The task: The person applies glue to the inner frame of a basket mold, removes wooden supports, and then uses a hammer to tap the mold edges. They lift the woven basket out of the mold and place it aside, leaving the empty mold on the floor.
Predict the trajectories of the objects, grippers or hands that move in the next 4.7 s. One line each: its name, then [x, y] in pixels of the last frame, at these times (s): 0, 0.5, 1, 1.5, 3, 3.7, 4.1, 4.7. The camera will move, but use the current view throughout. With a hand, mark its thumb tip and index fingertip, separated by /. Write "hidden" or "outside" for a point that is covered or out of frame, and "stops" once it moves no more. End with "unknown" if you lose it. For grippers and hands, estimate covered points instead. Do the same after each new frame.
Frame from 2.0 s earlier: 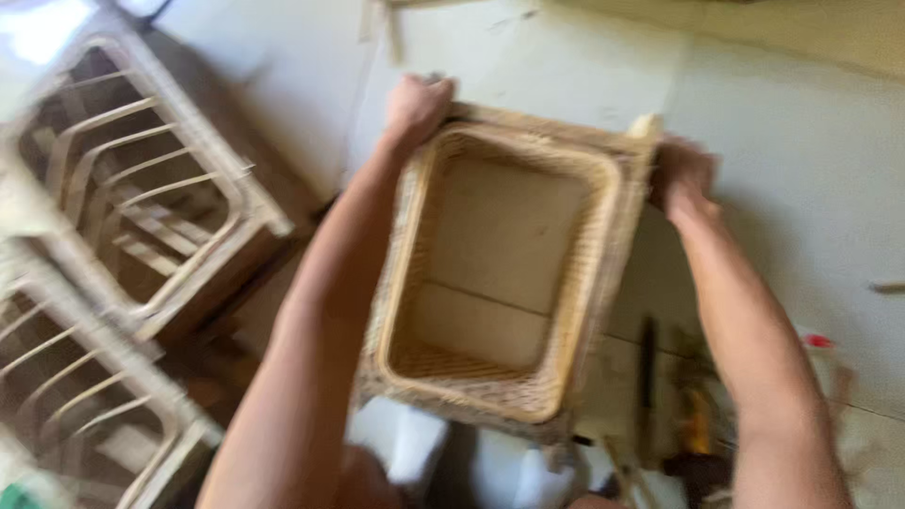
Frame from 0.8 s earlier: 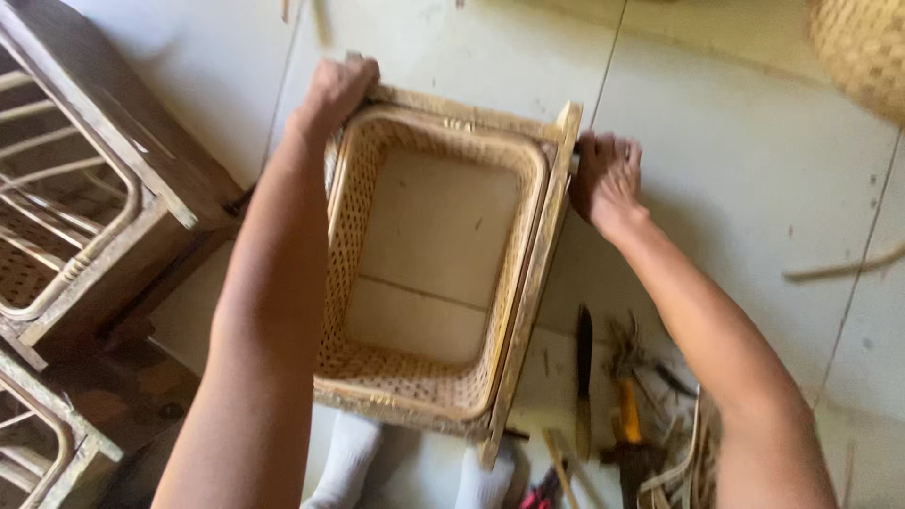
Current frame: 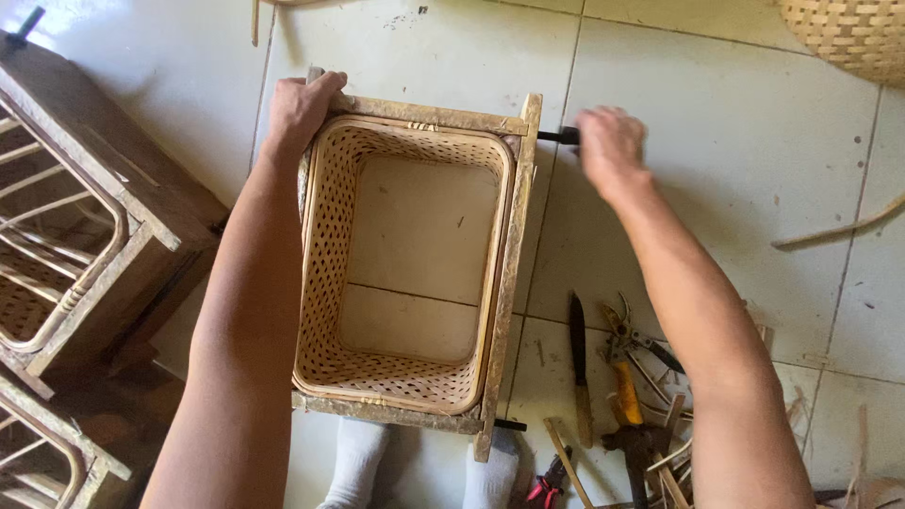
wooden basket mold: [410, 262] [413, 261] [413, 257] [419, 249] [416, 241] [422, 244] [415, 260] [420, 256]
left hand: [339, 79]/[344, 93] [349, 69]/[338, 99] [352, 66]/[348, 90] [355, 59]/[349, 81] [340, 402]/[324, 368] [335, 385]/[330, 368] stops
right hand: [594, 133]/[583, 131] [561, 126]/[554, 121] [571, 109]/[553, 108] [573, 109]/[561, 114] [532, 398]/[534, 388] [541, 380]/[541, 382] [549, 376]/[542, 369] [554, 393]/[547, 384]

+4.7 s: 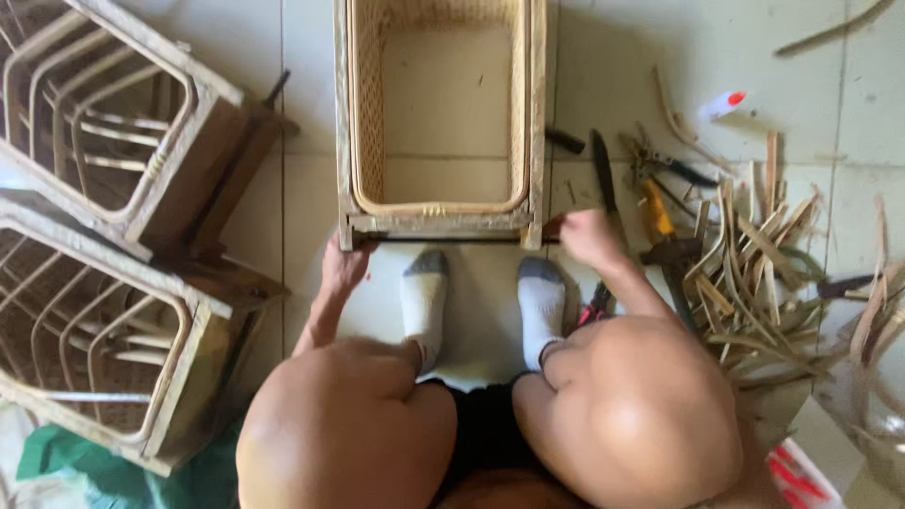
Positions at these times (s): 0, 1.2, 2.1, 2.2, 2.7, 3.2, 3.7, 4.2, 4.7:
wooden basket mold: [441, 106] [443, 100] [479, 87] [472, 89] [471, 99] [477, 94] [480, 93] [488, 87] [489, 86]
woven rectangular basket: [441, 99] [441, 99] [482, 76] stops
ball-peen hammer: [679, 280] [679, 280] [679, 280] [679, 280] [679, 280] [687, 288] [685, 296] [610, 263] [583, 276]
left hand: [375, 236]/[369, 227] [373, 231]/[373, 230] [430, 232]/[409, 208] [435, 228]/[410, 200] [433, 229]/[411, 201] [443, 227]/[418, 199] [434, 230]/[411, 201] [434, 228]/[413, 200] [427, 229]/[404, 199]
right hand: [569, 235]/[560, 233] [549, 240]/[560, 239] [572, 213]/[621, 184] [590, 232]/[628, 197] [576, 336]/[604, 321] [672, 296]/[695, 290] [675, 305]/[679, 314] [598, 265]/[606, 252] [586, 291]/[589, 274]

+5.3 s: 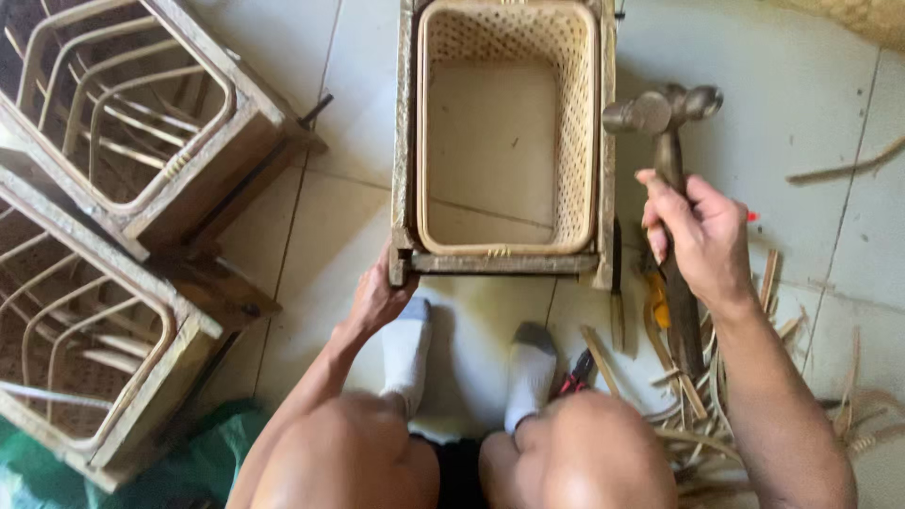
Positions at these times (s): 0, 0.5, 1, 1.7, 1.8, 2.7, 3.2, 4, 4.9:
wooden basket mold: [505, 139] [503, 140] [495, 151] [497, 154] [494, 158] [462, 159] [453, 161] [493, 154] [493, 154]
ball-peen hammer: [672, 191] [618, 296] [631, 363] [612, 351] stops
dark-bladed knife: [617, 283] [617, 283] [617, 283] [644, 226] [679, 218] [554, 234] [462, 245] [629, 322] [629, 322]
left hand: [414, 274]/[398, 228] [429, 279]/[396, 223] [446, 238]/[440, 232] [430, 275]/[422, 242] [432, 280]/[422, 245] [429, 275]/[418, 232] [435, 288]/[412, 233] [472, 255]/[454, 245] [470, 268]/[454, 257]
right hand: [656, 190]/[640, 182] [622, 333]/[618, 335] [613, 380]/[619, 374] [639, 256]/[642, 250] [669, 256]/[673, 251] [505, 272]/[511, 266] [507, 235]/[533, 247] [668, 284]/[693, 271] [589, 201]/[609, 156]

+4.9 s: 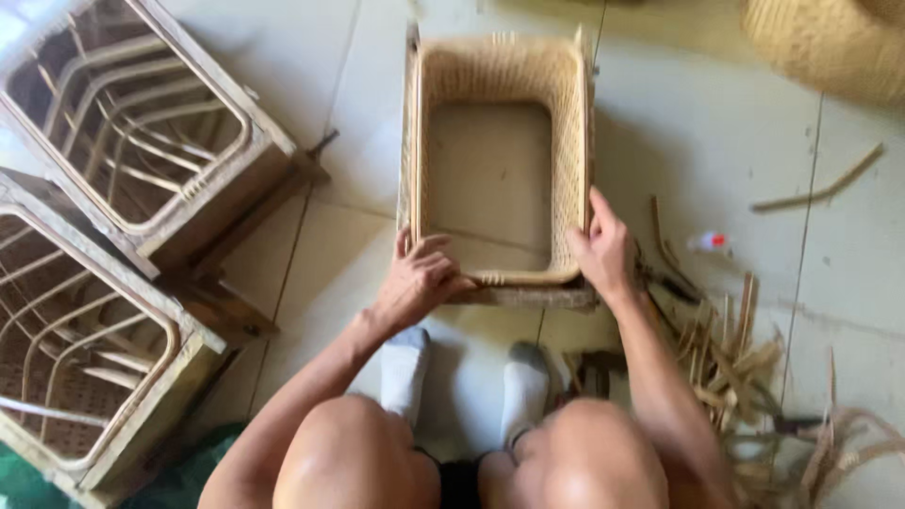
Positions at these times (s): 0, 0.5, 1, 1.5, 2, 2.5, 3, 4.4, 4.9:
woven rectangular basket: [501, 158] [499, 145] [520, 134] [461, 130] [478, 123] [497, 126] [533, 109] [577, 118] [517, 110]
left hand: [466, 283]/[451, 272] [421, 207]/[408, 177] [420, 161]/[405, 123] [376, 202]/[340, 168] [394, 189]/[362, 156] [395, 183]/[372, 155] [416, 185]/[405, 161] [410, 159]/[434, 158] [405, 182]/[426, 170]
right hand: [574, 225]/[591, 186] [577, 222]/[591, 200] [616, 160]/[624, 134] [597, 191]/[595, 175] [571, 209]/[585, 176] [587, 216]/[555, 183] [598, 228]/[573, 226] [667, 231]/[669, 179] [622, 213]/[650, 157]

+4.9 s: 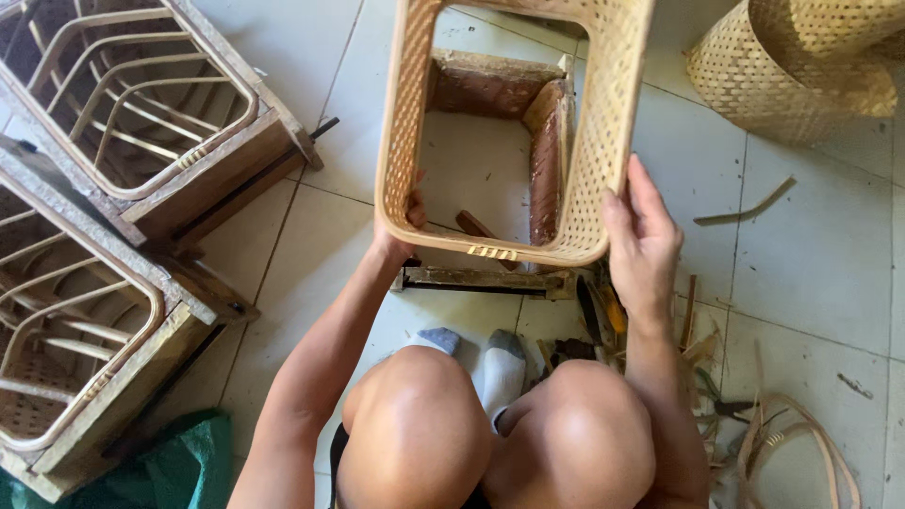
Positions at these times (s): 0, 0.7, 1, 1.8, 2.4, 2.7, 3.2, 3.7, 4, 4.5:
woven rectangular basket: [512, 120] [498, 128] [511, 119] [477, 122] [531, 119] [538, 120] [564, 118] [558, 106] [548, 120] [673, 160]
left hand: [399, 182]/[418, 173] [373, 185]/[399, 165] [373, 187]/[398, 168] [379, 203]/[399, 179] [419, 186]/[424, 155] [435, 189]/[439, 150] [441, 200]/[444, 156] [403, 172]/[423, 169] [404, 182]/[417, 170] [424, 177]/[432, 177]
right hand: [610, 199]/[632, 155] [676, 49]/outside outside [730, 202]/[714, 215] [653, 185]/[642, 167] [659, 195]/[649, 176] [684, 190]/[674, 167] [665, 166]/[652, 159] [641, 191]/[627, 194] [720, 256]/[723, 247]

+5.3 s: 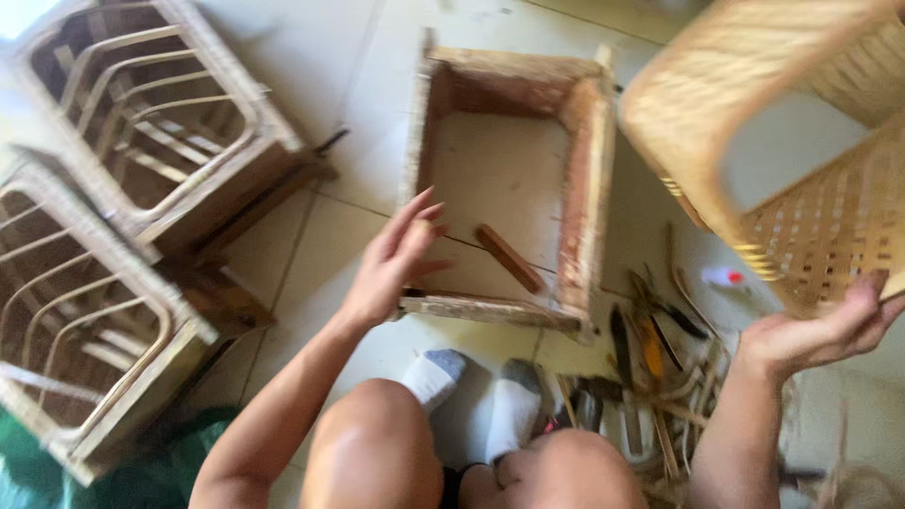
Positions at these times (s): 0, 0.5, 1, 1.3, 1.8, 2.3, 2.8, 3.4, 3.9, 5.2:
wooden basket mold: [506, 187] [506, 187] [506, 187] [506, 187] [496, 199] [509, 207] [501, 223] [502, 220] [504, 222] [505, 194]
woven rectangular basket: [785, 148] [377, 3] [357, 8] [343, 10] [327, 58] stops
left hand: [423, 228]/[427, 192] [280, 44]/[300, 46] [317, 3]/[315, 9] outside/[320, 21] [411, 327]/[380, 261] [414, 329]/[396, 296] [412, 322]/[401, 313] [417, 331]/[401, 317] [444, 368]/[429, 309] [441, 158]/[396, 119]
right hand: [865, 289]/[901, 261] [413, 59]/outside [600, 273]/[608, 256] [596, 319]/[614, 296] [559, 350]/[604, 317] [564, 349]/[589, 335] [547, 351]/[575, 334] [549, 349]/[580, 337] [543, 361]/[580, 339] [581, 227]/[614, 211]

